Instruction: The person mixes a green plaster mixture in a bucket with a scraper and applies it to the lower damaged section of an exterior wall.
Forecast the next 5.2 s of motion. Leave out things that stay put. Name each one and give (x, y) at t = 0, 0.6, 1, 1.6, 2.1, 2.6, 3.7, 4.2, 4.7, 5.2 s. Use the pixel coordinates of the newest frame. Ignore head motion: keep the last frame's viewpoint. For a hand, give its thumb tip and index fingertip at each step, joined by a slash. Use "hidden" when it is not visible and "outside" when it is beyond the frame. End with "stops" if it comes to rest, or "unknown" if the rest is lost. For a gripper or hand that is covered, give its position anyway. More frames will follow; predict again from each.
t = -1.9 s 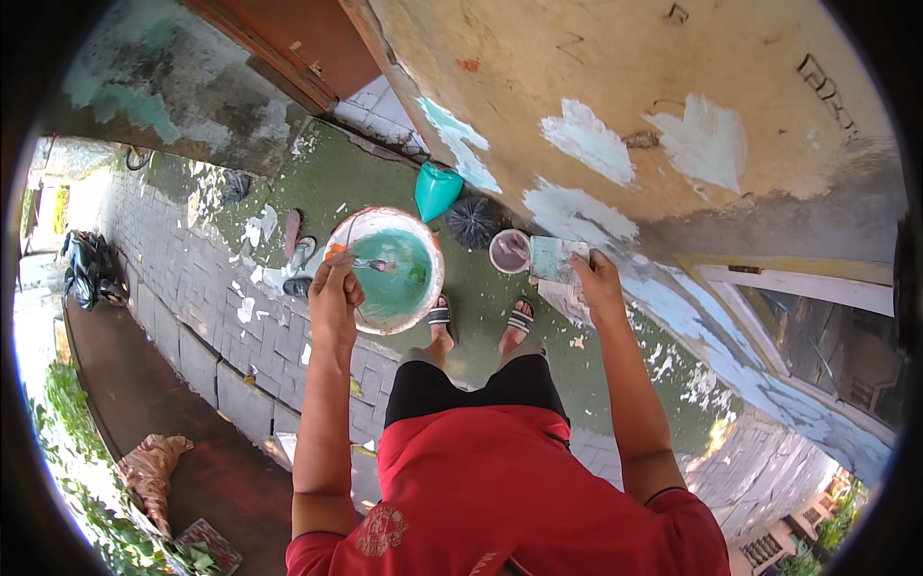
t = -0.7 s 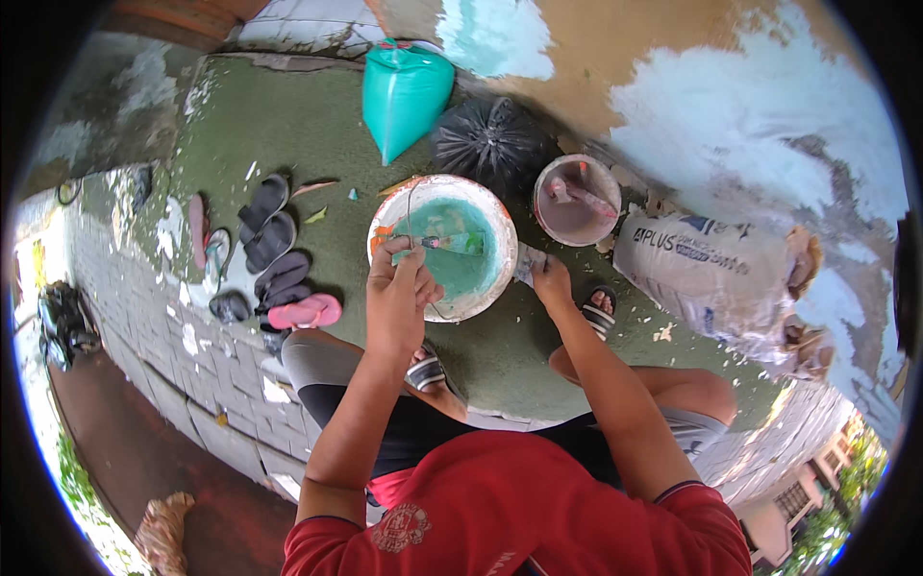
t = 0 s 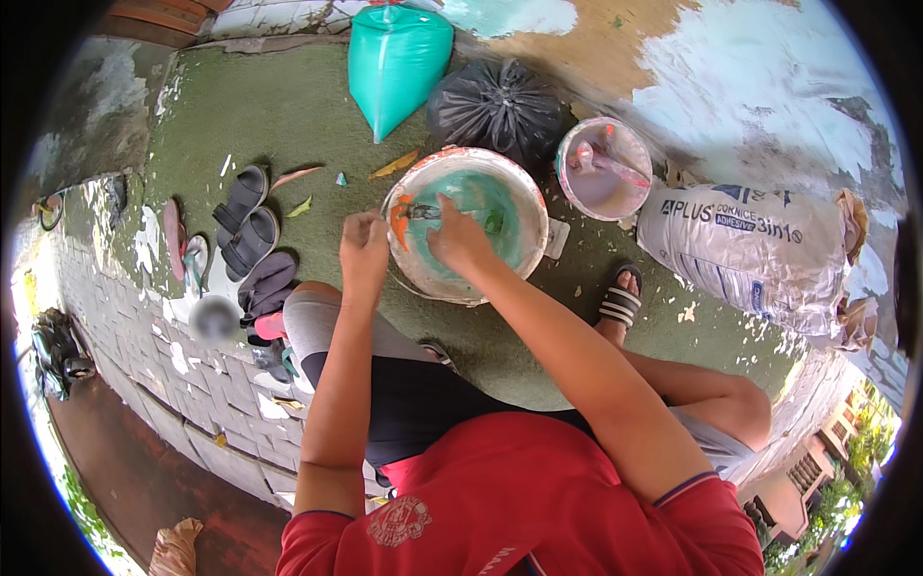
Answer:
white and orange plaster bucket: (464, 225) (473, 222) (469, 222) (476, 227) (463, 228) (436, 212) (443, 218) stops
putty knife with dark handle: (441, 215) (506, 248) (488, 195) (482, 207) (454, 197) (459, 228) (491, 202) (508, 198) (505, 226) (489, 261)
left hand: (380, 222)/(378, 219) (409, 189)/(403, 191) (409, 187)/(407, 182) (422, 188)/(418, 181) (411, 196)/(402, 185) (381, 192)/(373, 183) (397, 202)/(386, 189) stops
right hand: (442, 228)/(442, 209) (503, 242)/(497, 241) (497, 218)/(503, 215) (493, 229)/(489, 217) (482, 241)/(471, 211) (488, 252)/(472, 219) (505, 236)/(502, 207) (529, 235)/(522, 201) (517, 258)/(519, 230) (502, 279)/(506, 248)

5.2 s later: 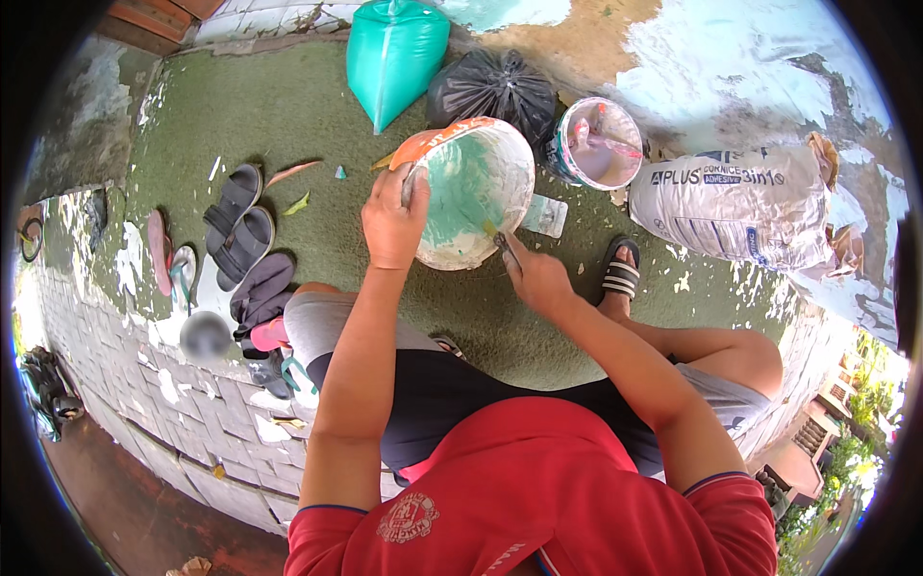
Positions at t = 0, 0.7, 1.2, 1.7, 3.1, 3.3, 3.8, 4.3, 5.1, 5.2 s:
white and orange plaster bucket: (461, 194) (462, 194) (455, 190) (451, 193) (445, 187) stops
putty knife with dark handle: (499, 239) (512, 175) (489, 226) (476, 233) (415, 209) (412, 228) (424, 204) (416, 173) (421, 181) (421, 206)
left hand: (419, 179)/(406, 167) (420, 178)/(407, 165) (403, 176)/(390, 168) (388, 179)/(381, 177) (372, 180)/(371, 179) (368, 180)/(367, 179) (364, 180)/(365, 181) (364, 175)/(364, 178) (383, 173)/(378, 174) (377, 173)/(373, 174)
right hand: (514, 255)/(515, 225) (541, 204)/(520, 170) (496, 247)/(500, 225) (485, 258)/(492, 238) (419, 254)/(430, 221) (417, 268)/(424, 233) (430, 229)/(436, 224) (417, 195)/(425, 194) (429, 197)/(431, 195) (427, 219)/(430, 213)

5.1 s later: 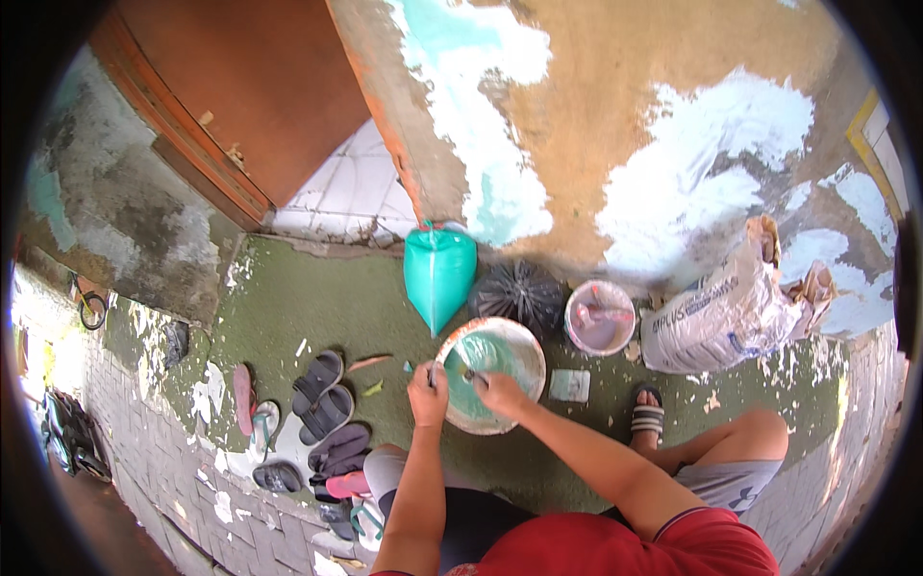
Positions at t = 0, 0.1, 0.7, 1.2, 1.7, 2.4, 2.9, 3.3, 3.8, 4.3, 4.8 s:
putty knife with dark handle: (469, 372) (470, 390) (505, 366) (499, 357) (476, 360) (474, 351) (467, 350) (480, 371) (480, 352) (480, 380) (499, 389)
right hand: (475, 383)/(478, 381) (475, 399)/(477, 395) (513, 373)/(516, 366) (508, 368)/(509, 354) (484, 376)/(482, 367) (483, 360)/(479, 349) (482, 362)/(475, 347) (495, 389)/(482, 371) (498, 374)/(490, 355) (495, 402)/(483, 381) (511, 397)/(503, 382)

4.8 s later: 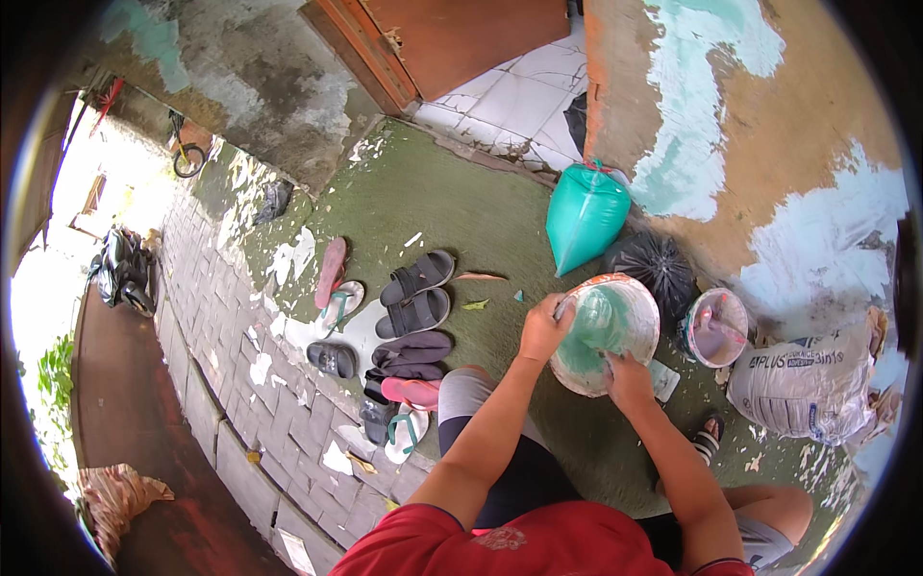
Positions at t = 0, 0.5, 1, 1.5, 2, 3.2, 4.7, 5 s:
white and orange plaster bucket: (603, 334) (607, 335) (611, 345) (615, 339) (617, 348) (661, 310) (678, 331) (666, 315)
putty knife with dark handle: (603, 356) (625, 338) (623, 347) (623, 331) (637, 320) (679, 293) (689, 261) (672, 303)
left hand: (572, 304)/(565, 302) (582, 306)/(576, 299) (585, 322)/(575, 313) (570, 341)/(552, 353) (549, 349)/(532, 365) (593, 303)/(560, 323) (604, 286)/(580, 309) (583, 283)/(564, 302)
right hand: (610, 368)/(609, 350) (626, 352)/(633, 337) (626, 355)/(630, 346) (633, 342)/(636, 328) (652, 332)/(649, 316) (689, 321)/(687, 294) (693, 287)/(708, 261) (654, 332)/(665, 309)

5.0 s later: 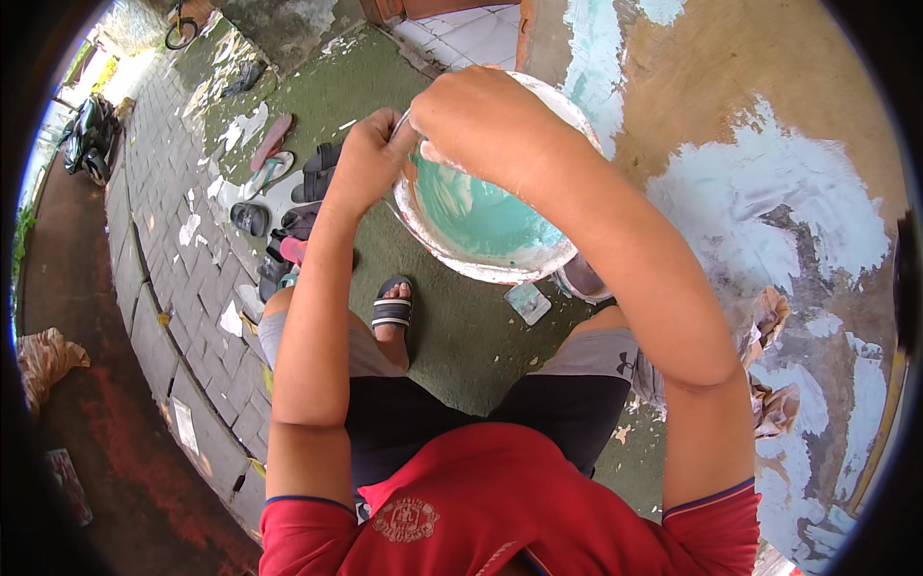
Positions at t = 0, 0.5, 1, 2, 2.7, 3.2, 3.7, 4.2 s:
white and orange plaster bucket: (498, 179) (493, 173) (487, 157) (497, 149) (496, 153) (480, 159) (501, 168) (491, 160)
putty knife with dark handle: (471, 135) (442, 187) (503, 155) (533, 136) (486, 176) (507, 158) (525, 181) (496, 198)
left hand: (418, 123)/(406, 142) (416, 117)/(402, 141) (398, 109)/(385, 135) (412, 123)/(393, 143) (424, 128)/(401, 138) (422, 135)/(397, 143) (448, 146)/(423, 152) (441, 144)/(415, 152)
right hand: (445, 149)/(460, 135) (460, 190)/(473, 177) (504, 164)/(517, 163) (536, 157)/(550, 136) (497, 211)/(500, 173) (519, 203)/(525, 165) (537, 195)/(540, 188) (521, 206)/(516, 200)

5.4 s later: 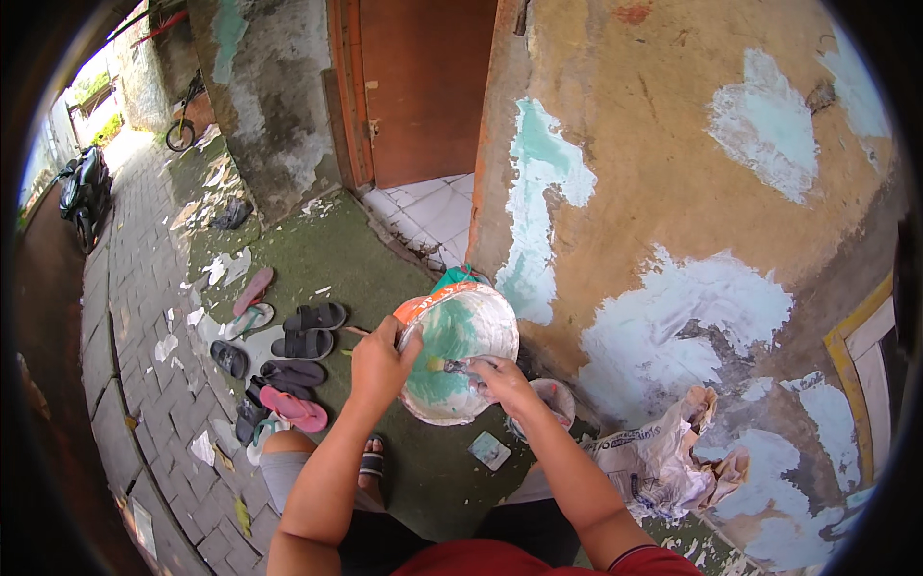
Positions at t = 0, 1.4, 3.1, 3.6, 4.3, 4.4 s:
white and orange plaster bucket: (456, 353) (441, 340) (441, 321) (445, 208) (467, 143) (477, 138)
putty knife with dark handle: (448, 366) (478, 358) (480, 336) (518, 241) (574, 107) (589, 93)
left hand: (420, 335)/(400, 338) (393, 321)/(382, 336) (373, 306)/(370, 325) (343, 174)/(332, 207) (385, 91)/(360, 124) (390, 94)/(367, 126)
right hand: (473, 364)/(464, 366) (513, 367)/(501, 365) (511, 357)/(488, 354) (565, 276)/(533, 274) (602, 119)/(588, 136) (617, 99)/(602, 121)

